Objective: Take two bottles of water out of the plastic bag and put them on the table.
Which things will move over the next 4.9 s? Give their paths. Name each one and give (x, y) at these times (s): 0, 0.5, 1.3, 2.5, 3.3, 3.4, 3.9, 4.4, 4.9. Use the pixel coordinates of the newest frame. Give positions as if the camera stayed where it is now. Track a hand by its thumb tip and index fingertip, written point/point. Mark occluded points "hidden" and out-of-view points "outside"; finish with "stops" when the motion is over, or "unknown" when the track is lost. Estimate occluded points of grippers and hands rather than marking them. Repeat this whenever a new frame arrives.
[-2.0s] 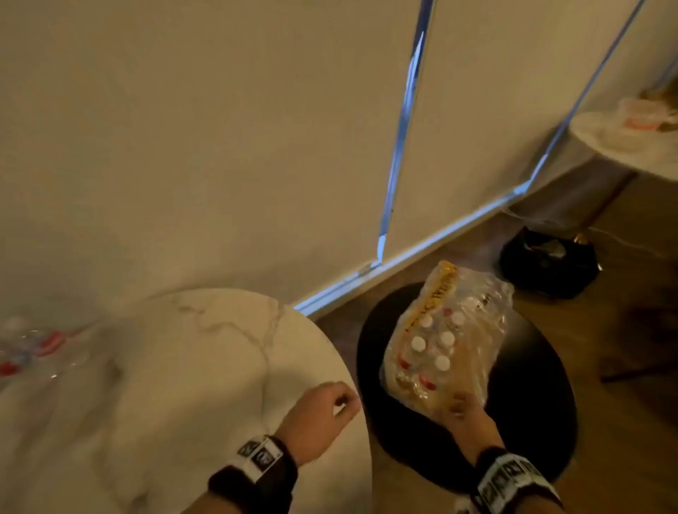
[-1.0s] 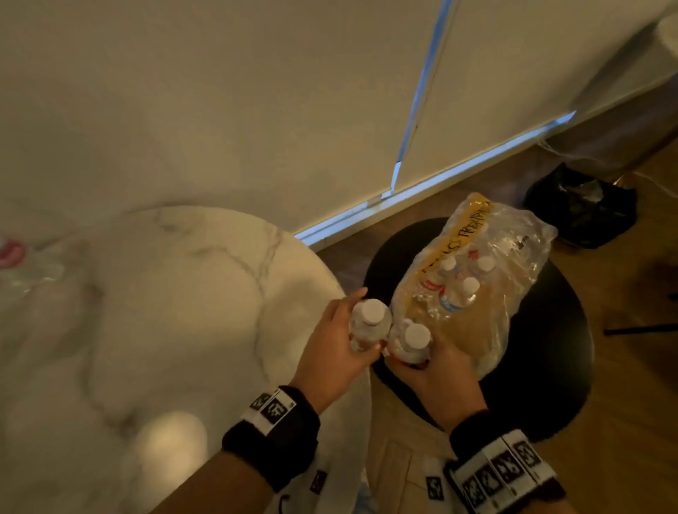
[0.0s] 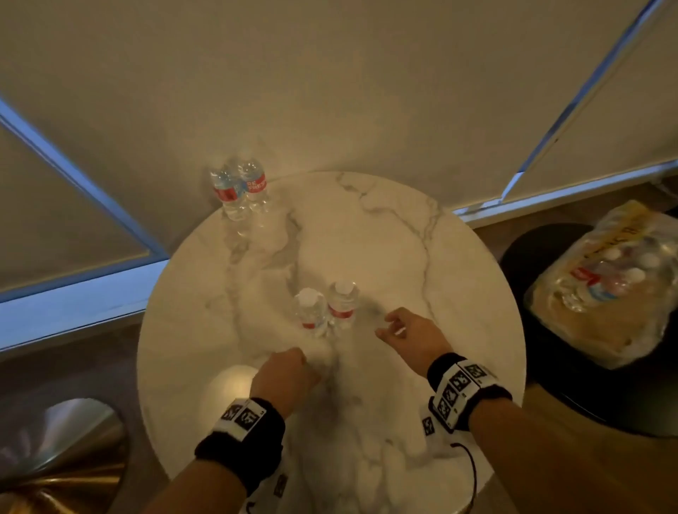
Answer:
small water bottle with red label: (593, 270) (593, 270) (598, 275) (300, 353) hidden hidden hidden (301, 355) (301, 355)
small water bottle with red label: (614, 286) (614, 286) (626, 297) (344, 343) stops
small water bottle with red label: hidden hidden (582, 265) (582, 265) (582, 265) (582, 265) (581, 267) (561, 311) (355, 401)
small water bottle with red label: (651, 265) (651, 265) (651, 265) (651, 265) (651, 265) (651, 265) (647, 271) (636, 307) (401, 385)
left hand: (322, 372)/(305, 369) (561, 328)/(548, 332) (614, 291)/(605, 260) (324, 371)/(300, 347) (602, 315)/(589, 327) (621, 297)/(610, 299) (619, 275)/(614, 256) (601, 329)/(592, 294) (385, 418)/(366, 387)
right hand: (376, 330)/(387, 322) (600, 309)/(600, 315) (607, 299)/(622, 287) (332, 373)/(346, 336) (624, 296)/(624, 301) (630, 282)/(642, 285) (620, 274)/(631, 258) (612, 322)/(621, 293) (390, 410)/(393, 371)

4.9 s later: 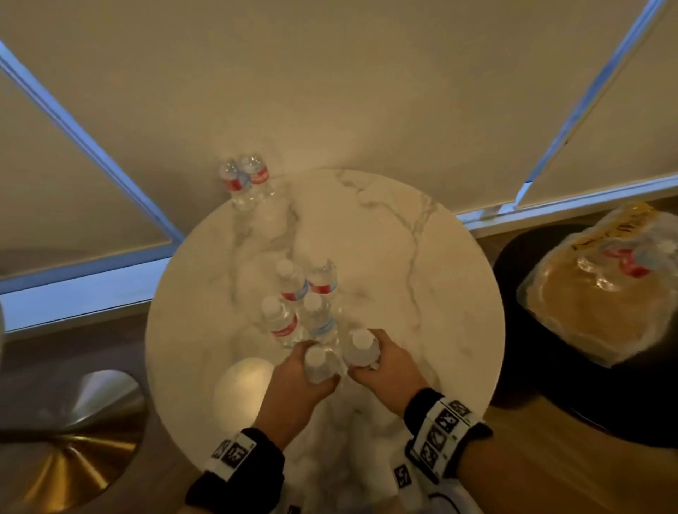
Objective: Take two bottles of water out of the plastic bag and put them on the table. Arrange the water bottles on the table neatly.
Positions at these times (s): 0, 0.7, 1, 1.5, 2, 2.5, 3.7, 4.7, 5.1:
small water bottle with red label: (292, 283) (292, 283) (292, 283) (292, 283) (292, 283) (292, 283) (292, 283) (291, 288) (302, 202)
small water bottle with red label: (322, 279) (322, 279) (322, 279) (322, 279) (322, 279) (322, 279) (322, 279) (319, 279) (334, 195)
small water bottle with red label: (321, 362) (305, 355) stops
small water bottle with red label: (360, 349) (342, 347) stops
small water bottle with red label: hidden hidden hidden hidden hidden (622, 291) (306, 408) (306, 400) (306, 400)
small water bottle with red label: hidden hidden hidden (652, 253) (670, 301) outside (371, 387) (360, 380) (360, 380)
left hand: (343, 376)/(327, 347) (377, 408)/(360, 417) (527, 344)/(510, 352) (608, 278)/(597, 278) (632, 261)/(617, 263) (632, 298)/(624, 276) (329, 422)/(306, 388) (285, 278)/(301, 266) (299, 185)/(299, 177)
right hand: (347, 369)/(357, 338) (432, 359)/(441, 363) (576, 312)/(578, 320) (636, 241)/(634, 259) (649, 315)/(652, 287) outside (352, 414)/(360, 374) (311, 268)/(312, 254) (332, 181)/(334, 173)

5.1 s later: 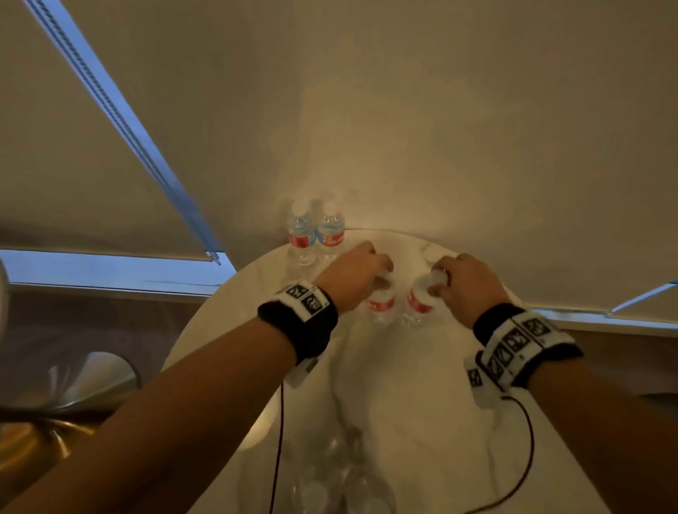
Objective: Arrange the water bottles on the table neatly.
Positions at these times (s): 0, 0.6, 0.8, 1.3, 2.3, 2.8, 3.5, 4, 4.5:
small water bottle with red label: (381, 299) (361, 237) (362, 238) (361, 221) stops
small water bottle with red label: (423, 297) (386, 234) (387, 235) (389, 225) stops
small water bottle with red label: (316, 492) (316, 492) (316, 492) (316, 492) (303, 283) (295, 264) (301, 260) (297, 253) (297, 253)
small water bottle with red label: (370, 494) (370, 494) (370, 494) (370, 494) (344, 279) (334, 264) (331, 259) (329, 253) (329, 253)
left hand: (387, 287)/(389, 271) (371, 214)/(363, 206) (374, 216)/(366, 202) (352, 324)/(359, 290) (295, 273)/(302, 254) (298, 252)/(303, 236) (300, 245)/(304, 228) (303, 333)/(300, 310) outside
right hand: (432, 293)/(436, 278) (389, 221)/(391, 205) (390, 224)/(393, 205) (379, 356)/(377, 338) (352, 268)/(336, 256) (327, 257)/(325, 238) (330, 252)/(321, 233) (373, 392)/(364, 365) outside

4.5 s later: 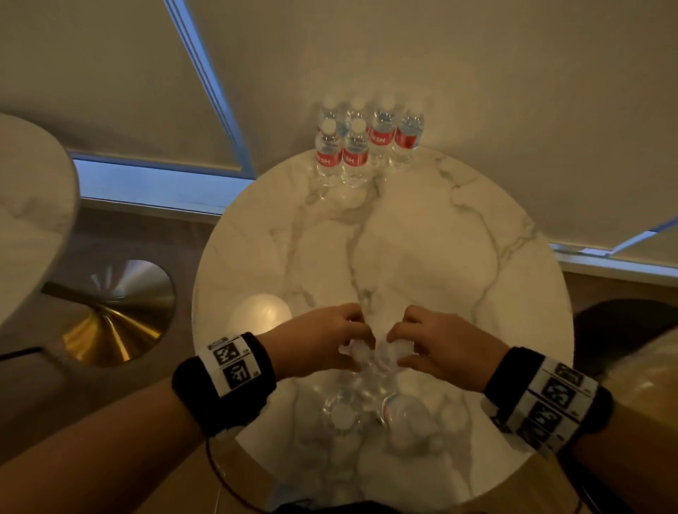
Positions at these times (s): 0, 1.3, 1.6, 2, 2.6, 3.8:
small water bottle with red label: (358, 355) (379, 167) (382, 156) (378, 151) stops
small water bottle with red label: (394, 355) (407, 152) (408, 154) (408, 154) (408, 154) hidden
small water bottle with red label: (343, 411) (343, 411) (343, 411) (343, 411) (359, 371) (436, 160)
small water bottle with red label: (407, 418) (407, 418) (407, 418) (407, 418) (420, 374) (439, 125)
left hand: (359, 371)/(373, 345) (393, 135)/(379, 133) (395, 147)/(388, 134) (372, 331)/(375, 321) (374, 379)/(376, 358) (452, 140)/(457, 129)
right hand: (398, 367)/(389, 343) (411, 141)/(409, 122) (424, 168)/(425, 150) (433, 363)/(424, 344) (432, 385)/(428, 360) (448, 111)/(447, 107)

